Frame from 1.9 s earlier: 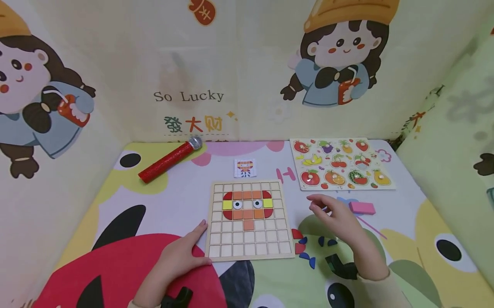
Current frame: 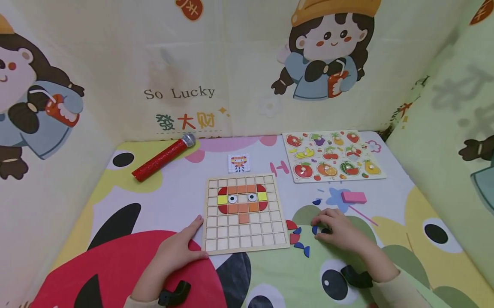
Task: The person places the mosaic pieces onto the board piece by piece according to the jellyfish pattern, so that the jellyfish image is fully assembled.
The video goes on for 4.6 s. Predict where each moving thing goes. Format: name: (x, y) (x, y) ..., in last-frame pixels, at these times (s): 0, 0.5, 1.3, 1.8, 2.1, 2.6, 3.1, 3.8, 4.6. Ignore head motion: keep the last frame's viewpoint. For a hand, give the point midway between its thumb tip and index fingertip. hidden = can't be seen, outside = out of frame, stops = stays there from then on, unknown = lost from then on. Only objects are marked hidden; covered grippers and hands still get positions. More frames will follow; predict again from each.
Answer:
blue half-circle mosaic piece: (315, 229) (310, 221) (296, 211) (287, 208) (286, 211) (285, 212) (285, 214) (280, 215) (286, 213)
right hand: (316, 235) (309, 225) (294, 215) (286, 211) (285, 212) (284, 213) stops

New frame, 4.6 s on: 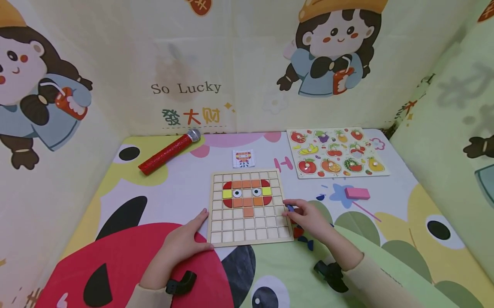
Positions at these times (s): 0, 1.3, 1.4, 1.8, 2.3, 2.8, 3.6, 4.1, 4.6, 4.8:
blue half-circle mosaic piece: (290, 208) (265, 218) (264, 219) (262, 219) (275, 212) (307, 212) hidden hidden hidden hidden
red quarter-circle mosaic piece: (295, 220) (295, 220) (295, 220) (295, 220) (295, 220) (295, 220) (293, 217) (293, 217) (296, 212) (295, 207)
right hand: (284, 210) (261, 222) (261, 223) (259, 223) (272, 215) (304, 213) (296, 218) (293, 221) (295, 218) (292, 213)

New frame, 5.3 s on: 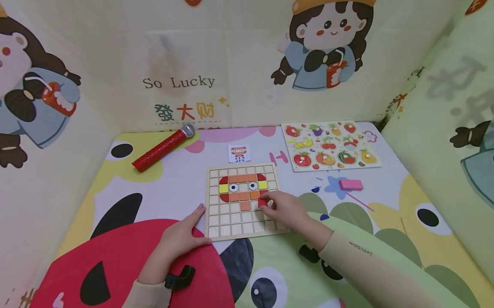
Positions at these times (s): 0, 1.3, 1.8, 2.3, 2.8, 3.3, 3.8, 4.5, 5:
right hand: (260, 207) (253, 209) (255, 209) (256, 210) (254, 208) (276, 200) (294, 227) (295, 221) (298, 220)

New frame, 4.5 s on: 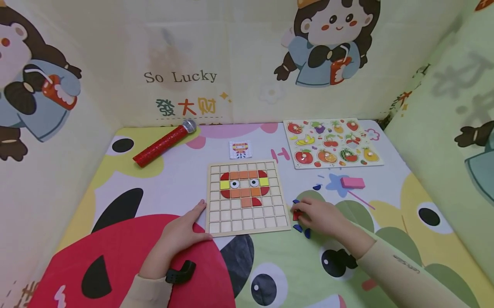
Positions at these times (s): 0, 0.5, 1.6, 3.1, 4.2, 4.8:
red quarter-circle mosaic piece: (296, 216) (298, 214) (297, 215) (248, 201) (286, 195) (283, 195)
right hand: (296, 219) (299, 218) (296, 218) (245, 204) (281, 195) (281, 196)

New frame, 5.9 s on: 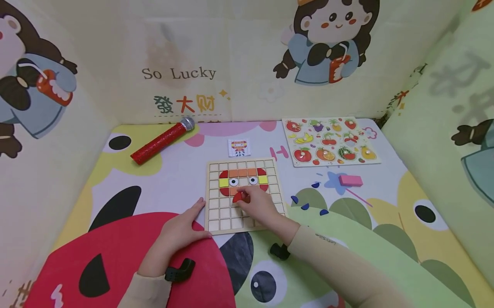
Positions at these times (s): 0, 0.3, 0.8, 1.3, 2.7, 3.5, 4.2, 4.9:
blue half-circle mosaic piece: (295, 199) (295, 199) (295, 199) (295, 199) (295, 199) (289, 199) (259, 208) (258, 209)
right hand: (235, 199) (234, 201) (235, 202) (239, 201) (296, 201) (289, 203) (258, 213) (256, 214)

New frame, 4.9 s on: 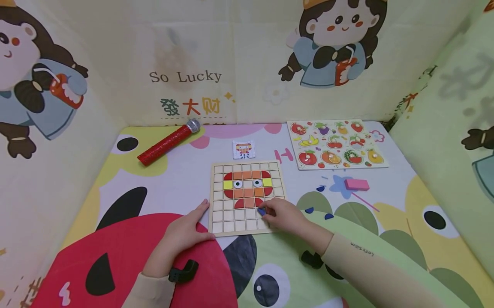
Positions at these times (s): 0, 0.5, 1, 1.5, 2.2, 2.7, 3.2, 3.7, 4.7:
blue half-circle mosaic piece: (320, 188) (320, 188) (320, 188) (320, 188) (320, 189) (321, 188) (320, 189) (318, 186) (287, 201)
right hand: (260, 217) (260, 216) (264, 220) (263, 218) (318, 192) (324, 190) (323, 192) (318, 191) (284, 205)

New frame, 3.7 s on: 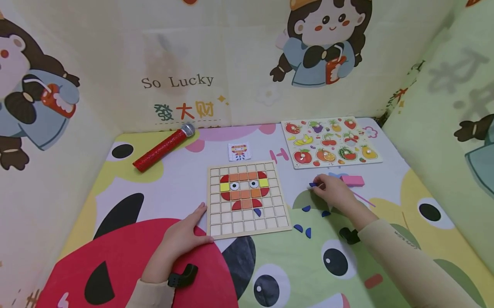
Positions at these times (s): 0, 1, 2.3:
blue half-circle mosaic piece: (313, 184) (283, 201) (273, 202)
right hand: (314, 189) (281, 205) (268, 205)

